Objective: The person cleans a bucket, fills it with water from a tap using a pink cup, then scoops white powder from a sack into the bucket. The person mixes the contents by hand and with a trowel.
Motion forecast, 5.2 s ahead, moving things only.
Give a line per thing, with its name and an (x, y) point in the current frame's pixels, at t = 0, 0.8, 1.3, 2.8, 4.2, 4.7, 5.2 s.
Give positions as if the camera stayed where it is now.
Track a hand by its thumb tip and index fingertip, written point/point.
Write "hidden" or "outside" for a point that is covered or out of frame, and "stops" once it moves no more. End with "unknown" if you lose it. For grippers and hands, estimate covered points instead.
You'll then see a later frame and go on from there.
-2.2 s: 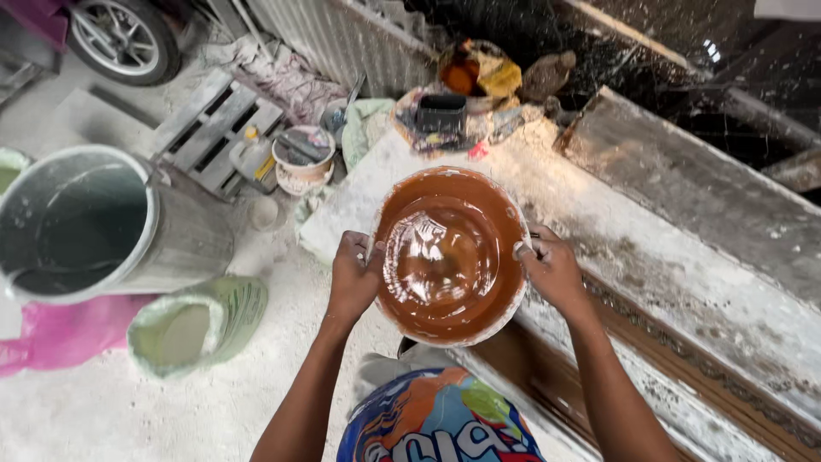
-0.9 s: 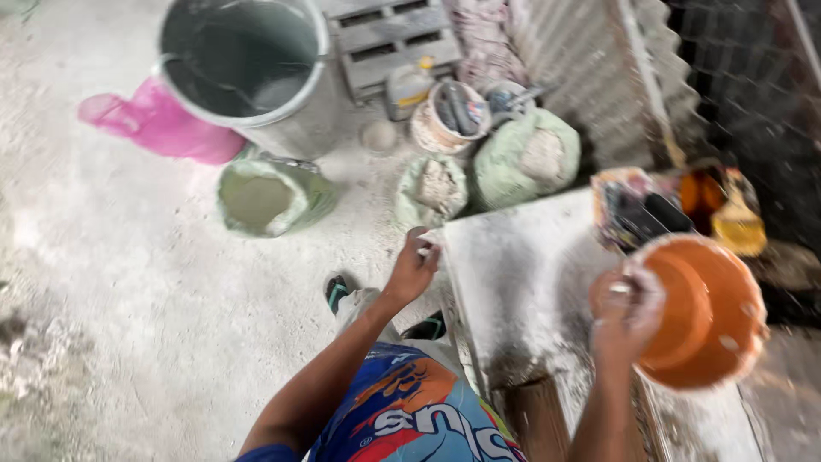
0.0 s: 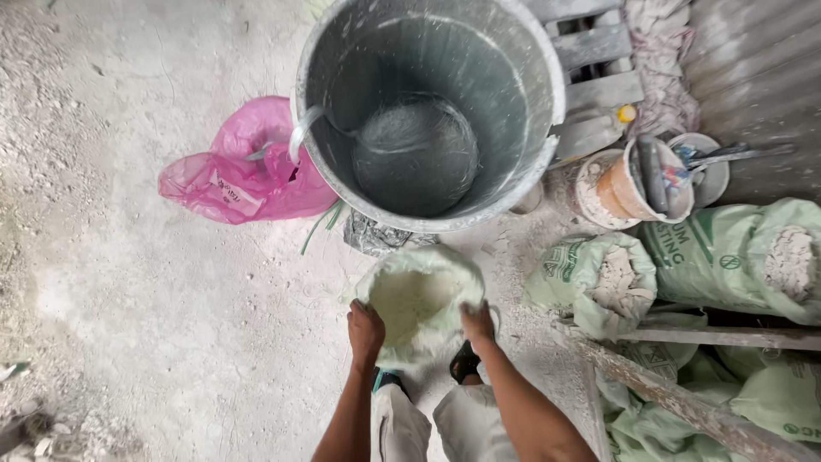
green sack of white powder: (418, 303) (438, 337) outside hidden hidden outside outside
left hand: (366, 293)/(355, 291) (375, 341)/(369, 356) (444, 359)/(434, 346) outside outside outside outside
right hand: (457, 292)/(480, 288) (500, 316)/(494, 308) outside outside outside outside outside

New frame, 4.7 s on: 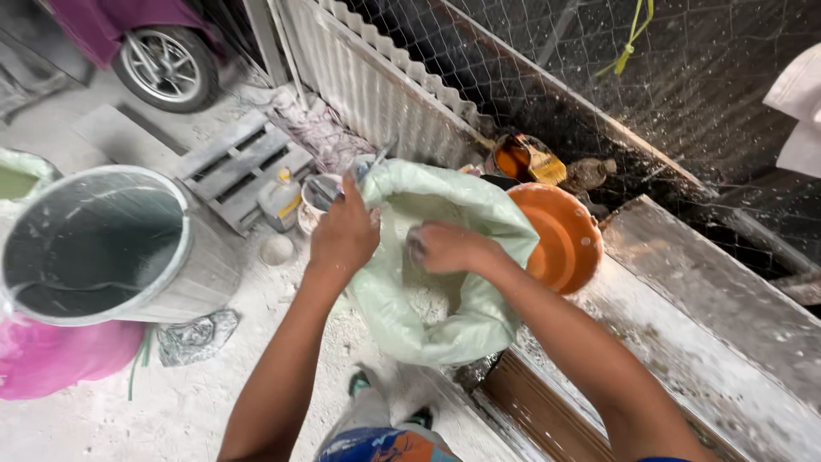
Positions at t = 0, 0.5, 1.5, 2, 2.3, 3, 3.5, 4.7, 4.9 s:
left hand: (381, 213)/(343, 167) (396, 194)/(385, 173) (382, 254)/(365, 200) (364, 225)/(351, 200) (356, 224)/(344, 198) (389, 245)/(366, 202) (392, 222)/(382, 195) (378, 212)/(392, 200) (368, 214)/(381, 199)
right hand: (418, 262)/(415, 251) (414, 242)/(417, 230) (403, 246)/(399, 221) (412, 289)/(415, 274) (396, 248)/(396, 241) (421, 258)/(429, 266) (410, 300)/(398, 302) (400, 265)/(399, 260) (401, 269)/(403, 265)

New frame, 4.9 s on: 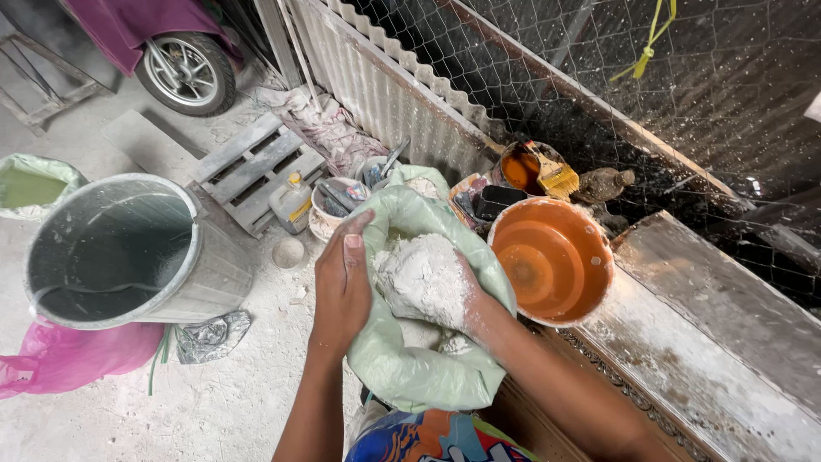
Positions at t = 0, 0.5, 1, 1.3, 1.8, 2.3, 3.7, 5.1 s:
green sack of white powder: (427, 303) (413, 303) (406, 311) (410, 312) (416, 307) (432, 301) stops
left hand: (353, 235)/(371, 216) (322, 183)/(365, 183) (329, 195)/(358, 194) (333, 198)/(359, 197) (370, 245)/(329, 215) (373, 255)/(345, 232) (349, 221)/(378, 212) (378, 242)/(340, 205)
right hand: (395, 287)/(398, 282) (436, 260)/(443, 259) (538, 239)/(525, 240) (537, 239)/(519, 241) (545, 245)/(535, 236) (396, 279)/(394, 269) (420, 267)/(398, 269) (536, 243)/(526, 219)

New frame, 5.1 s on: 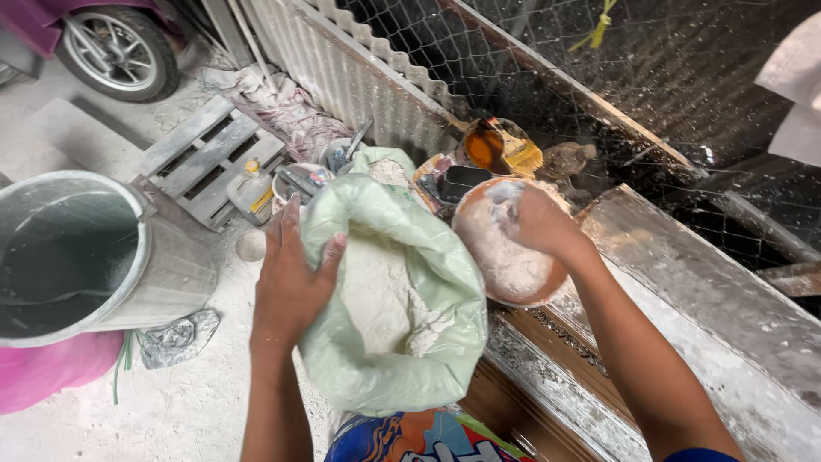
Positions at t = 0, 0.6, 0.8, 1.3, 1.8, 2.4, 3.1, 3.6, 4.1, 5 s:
green sack of white powder: (391, 295) (400, 287) (406, 285) (407, 288) (392, 300) (384, 303) (393, 297) (402, 285) (410, 292) (391, 301)
left hand: (337, 237)/(293, 200) (335, 246)/(311, 214) (338, 239)/(312, 208) (339, 238)/(317, 206) (312, 218)/(316, 194) (297, 209)/(298, 189) (332, 250)/(294, 212) (338, 244)/(316, 205) (345, 235)/(322, 198) (316, 195)/(314, 167)
right hand: (502, 224)/(492, 200) (387, 289)/(403, 274) (400, 315)/(413, 303) (408, 276)/(388, 280) (404, 258)/(379, 259) (527, 210)/(505, 212) (484, 245)/(463, 219) (379, 293)/(375, 273) (423, 288)/(409, 300) (470, 231)/(446, 230)

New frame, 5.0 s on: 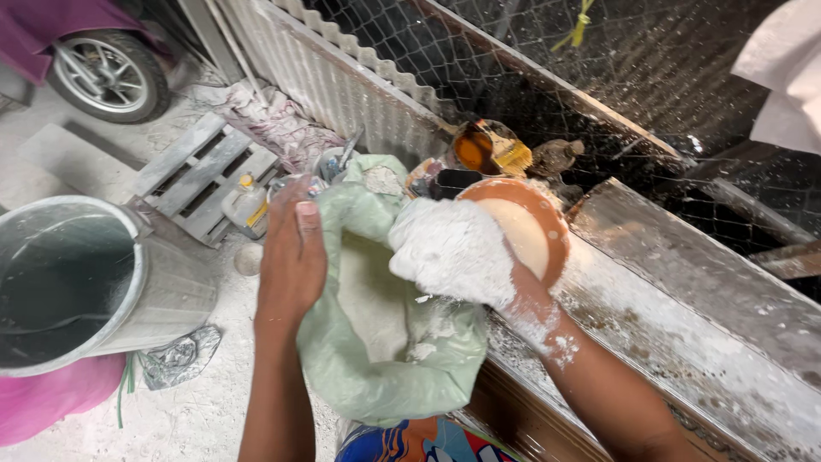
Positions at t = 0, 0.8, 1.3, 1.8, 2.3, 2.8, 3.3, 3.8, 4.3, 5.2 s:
left hand: (308, 205)/(306, 178) (308, 209)/(301, 187) (327, 264)/(289, 224) (332, 258)/(306, 214) (334, 236)/(316, 210) (326, 236)/(316, 211) (315, 209)/(312, 190) (310, 214)/(305, 198) (333, 225)/(304, 200) (342, 247)/(320, 222)
right hand: (465, 232)/(441, 232) (508, 220)/(503, 221) (405, 285)/(392, 270) (392, 306)/(389, 292) (412, 302)/(397, 311) (403, 273)/(378, 277) (427, 249)/(403, 252) (510, 209)/(489, 217) (515, 231)/(515, 222) (400, 290)/(394, 272)

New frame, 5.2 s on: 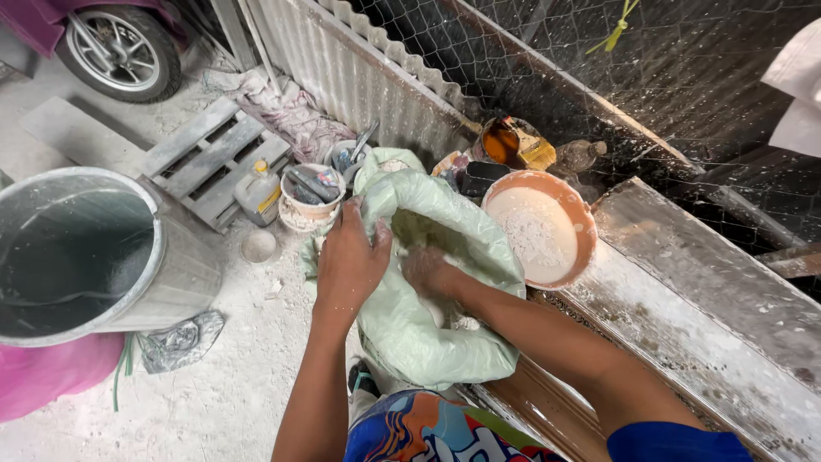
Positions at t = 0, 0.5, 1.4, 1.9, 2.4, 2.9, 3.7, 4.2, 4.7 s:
green sack of white powder: (436, 280) (438, 279) (425, 282) (420, 288) (420, 294) (420, 294) (430, 285) (433, 280) (437, 281)
left hand: (383, 226)/(360, 202) (387, 218)/(361, 192) (374, 174)/(363, 165) (394, 195)/(376, 173) (392, 194)/(375, 176) (392, 195)/(373, 181) (378, 223)/(351, 191) (380, 221)/(355, 191) (382, 202)/(363, 188)
right hand: (413, 281)/(408, 263) (422, 290)/(411, 291) (400, 276)/(397, 272) (406, 288)/(401, 284) (488, 234)/(474, 219) (528, 214)/(516, 215) (389, 292)/(380, 268) (398, 336)/(385, 323) (422, 261)/(394, 272)

